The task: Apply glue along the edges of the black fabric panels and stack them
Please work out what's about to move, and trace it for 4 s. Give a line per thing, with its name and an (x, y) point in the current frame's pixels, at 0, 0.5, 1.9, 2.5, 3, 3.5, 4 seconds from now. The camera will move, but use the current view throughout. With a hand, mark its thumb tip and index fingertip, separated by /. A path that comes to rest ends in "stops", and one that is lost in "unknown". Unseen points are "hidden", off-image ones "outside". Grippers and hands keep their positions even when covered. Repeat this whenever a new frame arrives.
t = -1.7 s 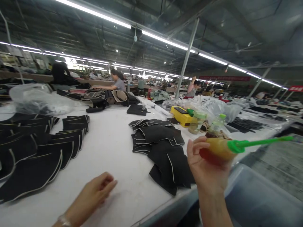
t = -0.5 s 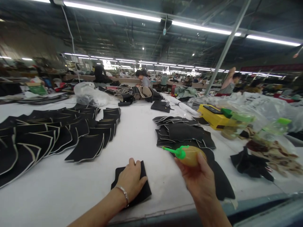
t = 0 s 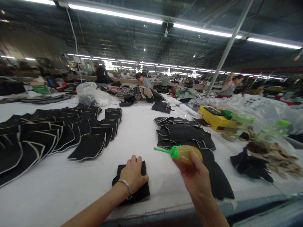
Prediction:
glue squeeze bottle with green nozzle: (187, 155) (183, 157) (188, 155) (192, 161) (190, 161) (174, 166) (163, 163)
black fabric panel: (132, 182) (132, 184) (132, 184) (128, 180) (125, 176) (125, 174) (123, 174)
left hand: (144, 174)/(141, 165) (151, 169)/(151, 162) (94, 192)/(101, 186) (141, 178)/(140, 171) (138, 180)/(140, 174) (137, 170)/(142, 171) (137, 170)/(143, 169)
right hand: (191, 151)/(187, 147) (187, 153)/(183, 150) (193, 148)/(192, 147) (198, 156)/(195, 155) (194, 156)/(190, 154) (168, 167)/(176, 154) (156, 167)/(163, 152)

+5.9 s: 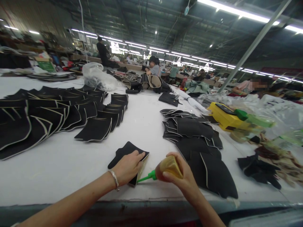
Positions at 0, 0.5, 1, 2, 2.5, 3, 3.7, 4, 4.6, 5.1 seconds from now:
glue squeeze bottle with green nozzle: (169, 169) (170, 164) (171, 163) (200, 158) (213, 155) (254, 163) (254, 149) (246, 150) (193, 157) (194, 151)
black fabric panel: (129, 162) (129, 162) (129, 162) (130, 163) (85, 136) (88, 136) stops
black fabric panel: (219, 176) (219, 176) (219, 176) (219, 176) (219, 176) (219, 176) (181, 154) (165, 144) (127, 159) (124, 154)
left hand: (141, 160)/(146, 154) (142, 160)/(146, 154) (142, 159)/(146, 155) (126, 156)/(124, 148) (76, 141)/(71, 141) (150, 158)/(147, 159) unknown
right hand: (164, 171)/(167, 158) (165, 169)/(169, 154) (167, 163)/(172, 152) unknown

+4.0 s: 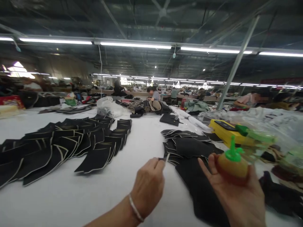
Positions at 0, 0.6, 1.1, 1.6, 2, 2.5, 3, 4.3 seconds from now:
glue squeeze bottle with green nozzle: (232, 168) (186, 178) (187, 171) (180, 172) (178, 169) (172, 170) (158, 167) (159, 173)
black fabric panel: (162, 165) (129, 182) (126, 177) (126, 174) stops
left hand: (159, 175)/(167, 172) (134, 196)/(136, 191) (134, 187)/(139, 173) (132, 185)/(135, 180) (131, 186)/(134, 182) (132, 177)/(134, 181) (131, 177)/(138, 175) (132, 178)/(138, 173)
right hand: (247, 160)/(233, 155) (187, 173)/(186, 170) (186, 168)/(187, 166) (178, 168)/(180, 165) (176, 165)/(179, 162) (168, 168)/(173, 162) (151, 170)/(159, 157) (154, 171)/(161, 162)

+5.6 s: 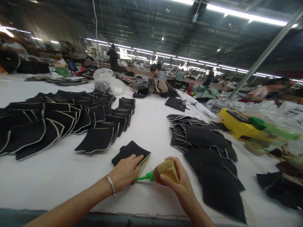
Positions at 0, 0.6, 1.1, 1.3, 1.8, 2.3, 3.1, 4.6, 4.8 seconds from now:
glue squeeze bottle with green nozzle: (166, 173) (229, 160) (248, 159) (277, 171) outside outside (209, 166) (179, 167) (177, 170)
black fabric panel: (131, 159) (134, 162) (122, 152) (117, 147) (101, 134) stops
black fabric panel: (223, 195) (223, 195) (223, 195) (223, 195) (223, 195) (206, 186) (133, 170) (132, 163) (132, 163)
left hand: (138, 164)/(144, 156) (129, 157)/(127, 151) unknown
right hand: (164, 171)/(168, 160) (236, 158)/(217, 148) (263, 160)/(231, 147) outside/(263, 150) outside outside (214, 162)/(207, 156) (170, 171)/(178, 153) (169, 173)/(177, 155)

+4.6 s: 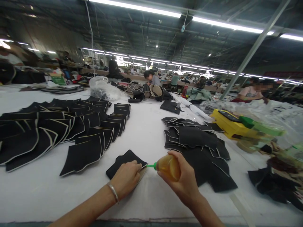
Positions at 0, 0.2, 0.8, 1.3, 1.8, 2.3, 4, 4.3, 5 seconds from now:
glue squeeze bottle with green nozzle: (169, 167) (167, 170) (170, 165) (167, 173) (166, 174) (164, 178) hidden (280, 168) (274, 175)
black fabric panel: (126, 168) (125, 167) (122, 168) (120, 170) (119, 172) (118, 173) hidden (88, 172) (88, 172)
black fabric panel: (200, 167) (200, 167) (200, 167) (200, 167) (200, 167) (200, 167) (200, 167) (200, 167) (204, 173)
left hand: (136, 171)/(140, 176) (137, 172)/(142, 174) (137, 172)/(143, 170) (137, 173)/(143, 168) (136, 171)/(142, 167) (136, 171)/(141, 166) unknown
right hand: (160, 172)/(168, 153) (159, 173)/(166, 156) (161, 166)/(171, 154) (160, 172)/(168, 159) (157, 177)/(165, 165) (157, 180)/(164, 166) unknown

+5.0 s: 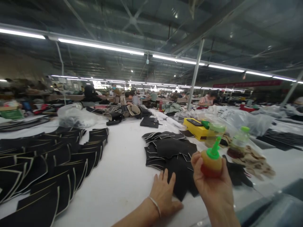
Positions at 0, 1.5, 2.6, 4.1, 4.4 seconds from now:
glue squeeze bottle with green nozzle: (211, 163) (178, 170) (155, 178) (149, 179) (147, 185)
black fabric panel: (178, 178) (133, 202) (108, 199) stops
left hand: (182, 206)/(173, 171) (145, 200)/(139, 188) (120, 196)/(126, 195) (120, 198)/(127, 190) (120, 199)/(126, 191)
right hand: (217, 156)/(200, 150) (182, 162)/(178, 160) (148, 182)/(155, 166) (142, 182)/(149, 170) (140, 188)/(146, 175)

